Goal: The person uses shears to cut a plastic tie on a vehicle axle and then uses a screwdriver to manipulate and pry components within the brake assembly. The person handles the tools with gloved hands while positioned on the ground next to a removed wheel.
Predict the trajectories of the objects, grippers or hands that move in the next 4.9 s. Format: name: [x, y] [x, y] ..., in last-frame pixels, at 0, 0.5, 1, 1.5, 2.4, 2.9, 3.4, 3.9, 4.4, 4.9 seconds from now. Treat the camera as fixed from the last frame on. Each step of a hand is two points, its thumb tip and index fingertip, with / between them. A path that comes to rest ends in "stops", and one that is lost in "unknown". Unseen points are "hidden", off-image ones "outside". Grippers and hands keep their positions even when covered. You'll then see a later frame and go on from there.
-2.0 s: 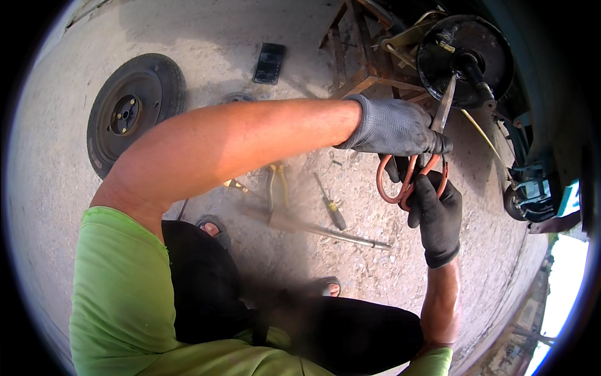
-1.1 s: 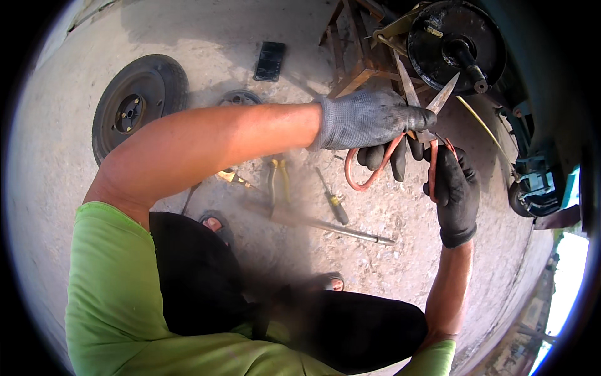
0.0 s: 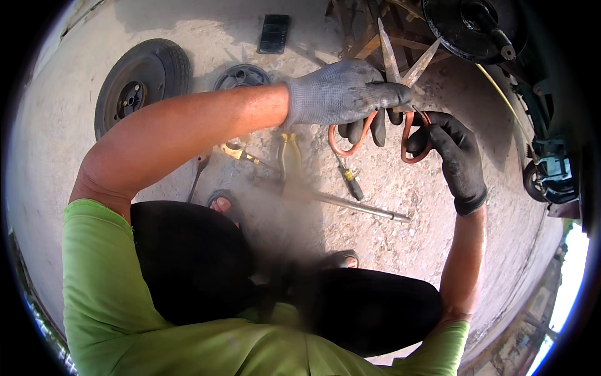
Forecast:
orange-handled shears: [398, 102] [251, 149] [236, 171] [236, 159] stops
thin L-shaped metal hex key: hidden hidden hidden [360, 101] [438, 82] [464, 50] [478, 46] [485, 51] [486, 52] [487, 62]
left hand: [387, 109]/[400, 106] [266, 140]/[254, 147] [238, 162]/[240, 158] [352, 125]/[347, 138] [415, 96]/[418, 116] [424, 111]/[415, 133] outside unknown
right hand: [432, 125]/[418, 121] [343, 171]/[341, 171] [296, 141]/[300, 140] [381, 79]/[369, 83] [446, 73]/[409, 67] [452, 71]/[426, 52] [486, 71]/[473, 52] [492, 71]/[487, 57] [493, 73]/[487, 69] [484, 107]/[484, 90]

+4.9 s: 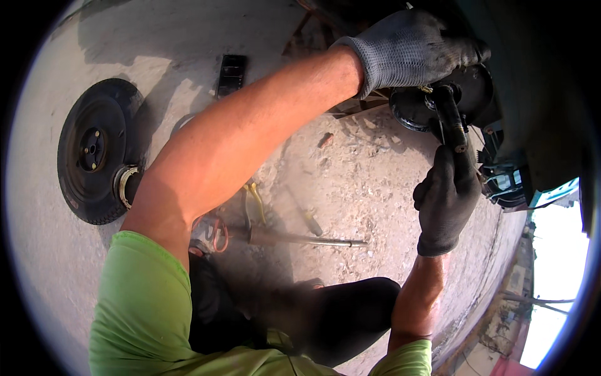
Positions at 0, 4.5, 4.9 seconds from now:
thin L-shaped metal hex key: [439, 124] [389, 103] [329, 185]
left hand: [447, 54]/[481, 37] [474, 53]/[449, 25] [317, 118]/[310, 121]
right hand: [432, 166]/[433, 150] [385, 124]/[346, 132] [327, 194]/[320, 198]

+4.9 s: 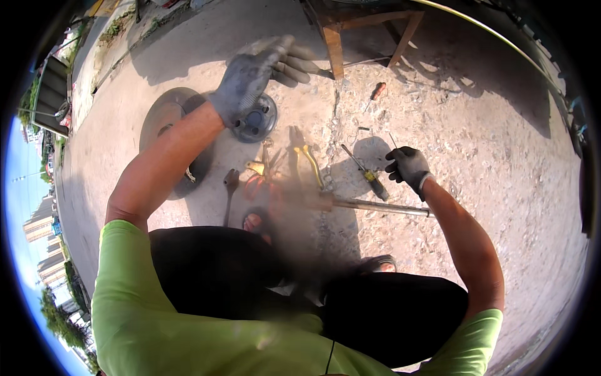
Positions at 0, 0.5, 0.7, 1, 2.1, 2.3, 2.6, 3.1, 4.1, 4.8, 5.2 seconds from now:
thin L-shaped metal hex key: [393, 142] [377, 130] [370, 124] [358, 117] hidden hidden [429, 5] hidden hidden [392, 0] outside
yellow and black screwdriver: [368, 175] [353, 160] [346, 171] [358, 171] [240, 32] [230, 31] [241, 26] [286, 30] [295, 30] [298, 37] [299, 37]
left hand: [294, 50]/[310, 61] [389, 182]/[384, 173] [376, 194]/[371, 186] [368, 194]/[365, 185] [248, 41]/[274, 2] [239, 36]/outside [248, 33]/outside [284, 52]/[284, 23] [293, 59]/[293, 53] [297, 56]/[300, 31] [301, 54]/[304, 34]
right hand: [393, 151]/[387, 158] [359, 133]/[357, 140] [360, 139]/[356, 145] [362, 127]/[361, 133] [430, 14]/outside [437, 13]/outside [437, 3]/[437, 14] [426, 10]/outside [423, 15]/[397, 8] [404, 26]/[388, 39] outside/[363, 5]

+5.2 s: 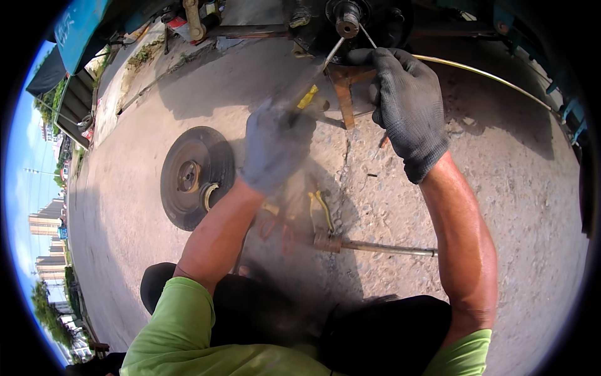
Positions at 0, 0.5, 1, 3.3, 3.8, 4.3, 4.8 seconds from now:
thin L-shaped metal hex key: [368, 37] [364, 26] [367, 88] hidden hidden hidden hidden
yellow and black screwdriver: [308, 96] [314, 89] [329, 121] [436, 80] [424, 81] [427, 80] [405, 89]
left hand: [310, 110]/[313, 92] [318, 101]/[319, 69] [328, 119]/[338, 104] [285, 33]/[292, 16] [284, 29]/[294, 18] [293, 30]/[297, 17] [303, 32]/[307, 20]
right hand: [380, 58]/[358, 65] [362, 61]/[356, 56] [369, 116]/[361, 107] [444, 88]/[431, 55] [428, 90]/[421, 61] [427, 82]/[419, 64] [405, 94]/[395, 75]

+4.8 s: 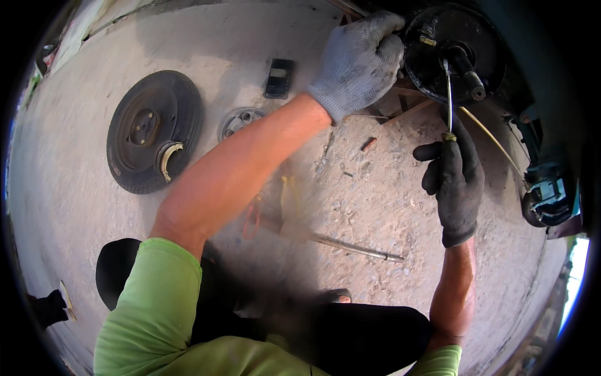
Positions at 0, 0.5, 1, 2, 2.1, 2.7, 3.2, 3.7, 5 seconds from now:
thin L-shaped metal hex key: hidden [420, 79] [422, 74] [429, 71] [431, 74] [436, 71] [437, 72] [445, 85] [440, 69]
yellow and black screwdriver: [450, 133] [439, 140] [434, 139] [438, 145] [440, 144] [447, 137] [447, 136] [459, 106] [437, 172]
left hand: [395, 36]/[402, 26] [394, 89]/[402, 72] [398, 87]/[410, 73] [409, 88]/[423, 72] [411, 91]/[425, 77] [412, 92]/[423, 82] [422, 91]/[429, 77] [463, 128]/[480, 120] [439, 83]/[450, 104]
right hand: [452, 140]/[444, 116] [444, 143]/[419, 144] [436, 139]/[416, 137] [446, 150]/[417, 148] [446, 147]/[419, 146] [445, 139]/[433, 133] [445, 139]/[437, 132] [434, 152]/[438, 138] [438, 172]/[428, 173]

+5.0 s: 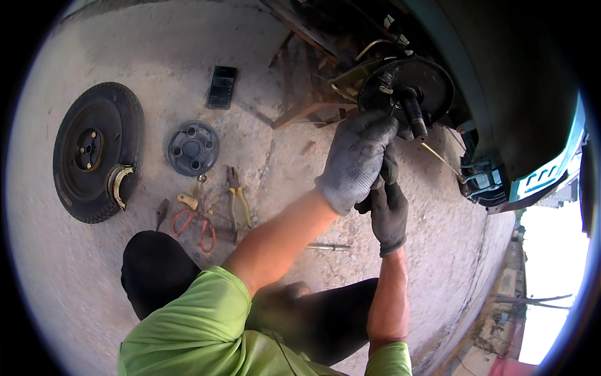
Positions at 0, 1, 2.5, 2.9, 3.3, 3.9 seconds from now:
thin L-shaped metal hex key: [392, 106] hidden [399, 119] [399, 119] [396, 117] [393, 117]
yellow and black screwdriver: [377, 180] hidden [327, 192] stops
left hand: [389, 118]/[397, 138] [404, 113]/[412, 131] [420, 70]/[436, 60] [421, 71]/[438, 64] [422, 73]/[439, 64] [432, 77]/[424, 71]
right hand: [379, 181]/[369, 180] [328, 228]/[327, 228] [400, 134]/[403, 126] [406, 133]/[395, 134] [398, 134]/[394, 133] [386, 130]/[380, 122]

